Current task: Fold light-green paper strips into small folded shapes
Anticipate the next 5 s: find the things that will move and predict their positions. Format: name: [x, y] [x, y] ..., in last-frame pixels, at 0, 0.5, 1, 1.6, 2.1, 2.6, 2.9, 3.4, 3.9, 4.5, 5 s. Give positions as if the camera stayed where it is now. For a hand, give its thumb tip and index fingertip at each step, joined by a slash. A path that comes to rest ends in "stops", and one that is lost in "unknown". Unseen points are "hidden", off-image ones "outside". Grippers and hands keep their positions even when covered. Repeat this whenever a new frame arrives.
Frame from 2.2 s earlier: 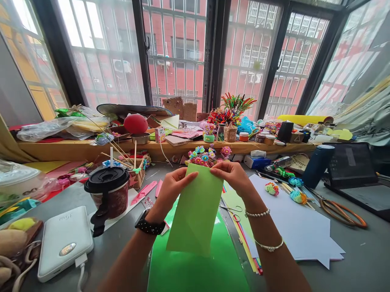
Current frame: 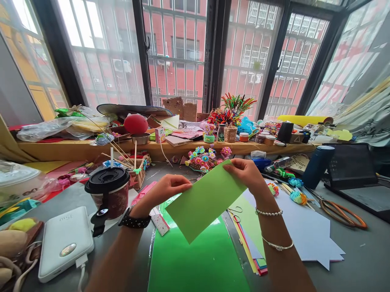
light-green paper sheet: [206, 200] [218, 188] [213, 193] [199, 174] [197, 182] [197, 176] [197, 174] [218, 185] [213, 175] [201, 172] [208, 193]
left hand: [192, 186]/[193, 191] [180, 188]/[181, 192] [203, 189]/[202, 186] [187, 171]/[187, 169] [206, 186]/[185, 158] [190, 173]/[187, 160] [190, 175]/[190, 161] [217, 202]/[206, 163] [211, 184]/[211, 160] [200, 191]/[208, 180] [193, 194]/[200, 179]
right hand: [225, 166]/[223, 168] [238, 162]/[238, 163] [217, 170]/[215, 171] [212, 172]/[213, 176] [201, 177]/[206, 181] [213, 168]/[219, 174] [218, 165]/[221, 168] [226, 160]/[226, 157] [220, 165]/[217, 165] [216, 173]/[208, 168] [213, 180]/[203, 175]

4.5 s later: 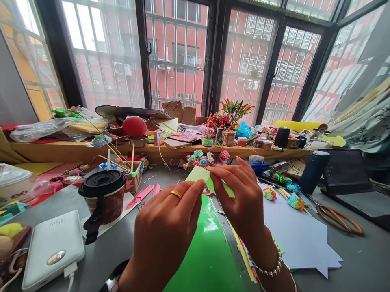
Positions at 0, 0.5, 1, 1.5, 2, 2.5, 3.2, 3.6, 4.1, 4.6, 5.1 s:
light-green paper sheet: [200, 176] [207, 197] [208, 202] [214, 214] [192, 261] [193, 259] [186, 256] [201, 252] [205, 205] [204, 196] [195, 177]
left hand: [199, 195]/[207, 183] [192, 198]/[199, 183] [195, 200]/[201, 186] [196, 204]/[197, 194] [193, 223]/[193, 230] [193, 223]/[193, 231] [189, 216]/[191, 228] [178, 222]/[175, 230] [172, 178]/[179, 162] [187, 174]/[185, 173] [172, 167]/[170, 167]
right hand: [215, 177]/[206, 171] [211, 184]/[202, 178] [211, 185]/[203, 180] [213, 190]/[205, 190] [211, 224]/[210, 228] [212, 222]/[210, 226] [214, 227]/[212, 222] [225, 220]/[229, 220] [233, 185]/[232, 187] [232, 173]/[228, 170] [242, 162]/[235, 160]

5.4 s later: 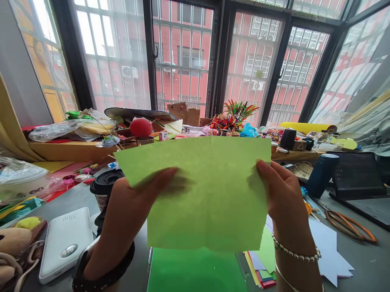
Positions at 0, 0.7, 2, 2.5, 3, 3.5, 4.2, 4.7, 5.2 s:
light-green paper sheet: [208, 191] [205, 187] [209, 182] [213, 211] [213, 211] [204, 181] [212, 193] [221, 215] [190, 184]
left hand: [174, 171]/[172, 170] [174, 175]/[171, 172] [178, 173]/[178, 172] [169, 175]/[166, 170] [163, 174]/[163, 170] [186, 175]/[189, 173] [180, 175]/[181, 155] [184, 191]/[193, 190] [167, 179]/[168, 174]
right hand: [258, 163]/[251, 161] [259, 165]/[253, 164] [248, 170]/[245, 167] [253, 173]/[250, 174] [252, 173]/[247, 175] [234, 210]/[225, 191] [218, 183]/[216, 186] [217, 192]/[209, 192] [229, 182]/[221, 182]

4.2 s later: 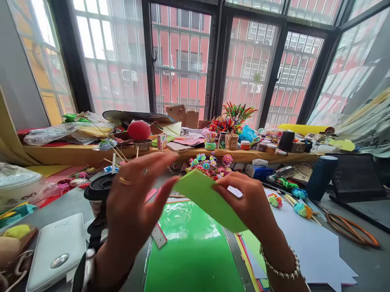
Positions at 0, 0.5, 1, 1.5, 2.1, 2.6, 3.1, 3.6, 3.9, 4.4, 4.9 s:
light-green paper sheet: [210, 199] [219, 222] [187, 189] [173, 216] [184, 202] [201, 187] [201, 201] [204, 208] [213, 212] [202, 210] [199, 215]
left hand: [177, 180]/[178, 160] [181, 197]/[191, 196] [164, 184]/[166, 179] [182, 189]/[183, 188] [182, 178]/[182, 177] [213, 198]/[198, 164] [212, 198]/[194, 164] [197, 184]/[192, 171] [207, 195]/[202, 174] [192, 201]/[196, 179] [188, 207]/[192, 196]
right hand: [217, 188]/[215, 191] [215, 197]/[207, 197] [228, 186]/[220, 186] [230, 185]/[222, 183] [217, 176]/[213, 178] [214, 176]/[214, 181] [215, 181]/[219, 186] [227, 172]/[231, 158] [220, 175]/[218, 170] [212, 186]/[208, 183] [202, 197]/[194, 194]

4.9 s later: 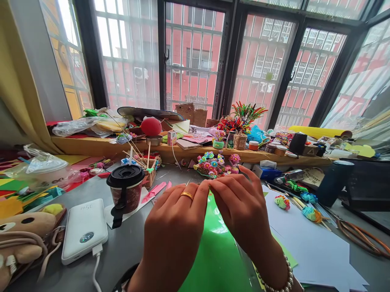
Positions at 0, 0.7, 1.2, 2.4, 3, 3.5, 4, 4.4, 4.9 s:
light-green paper sheet: [213, 204] [213, 204] [215, 206] [217, 274] [219, 269] [212, 262] [214, 258] [216, 254] [206, 243]
left hand: [203, 196]/[207, 187] [210, 199]/[207, 196] [212, 201]/[210, 199] [209, 251]/[210, 257] [207, 250]/[210, 254] [202, 224]/[200, 227] [200, 218]/[194, 222] [200, 219]/[195, 222] [195, 214]/[191, 211]
right hand: [216, 189]/[208, 186] [219, 192]/[211, 189] [221, 195]/[211, 193] [230, 258]/[227, 259] [233, 255]/[228, 252] [251, 246]/[249, 237] [253, 228]/[257, 226] [250, 225]/[257, 223] [220, 210]/[222, 211]

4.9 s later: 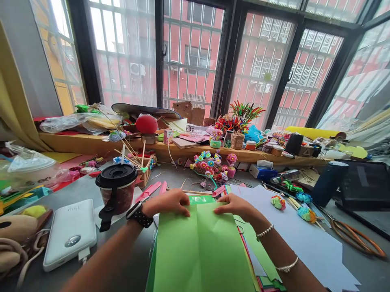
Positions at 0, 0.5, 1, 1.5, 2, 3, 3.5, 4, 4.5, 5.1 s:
light-green paper sheet: [200, 247] [196, 262] [194, 272] stops
left hand: [190, 217]/[185, 214] [195, 246]/[190, 215] [195, 262]/[191, 223] [194, 254]/[191, 223] unknown
right hand: [216, 213]/[218, 214] [220, 226]/[221, 210] [219, 236]/[217, 230] [218, 240]/[215, 232] [216, 233]/[212, 228] [211, 230]/[208, 223] [212, 230]/[209, 221] [213, 243]/[208, 232] [215, 243]/[209, 232] [213, 240]/[208, 231]

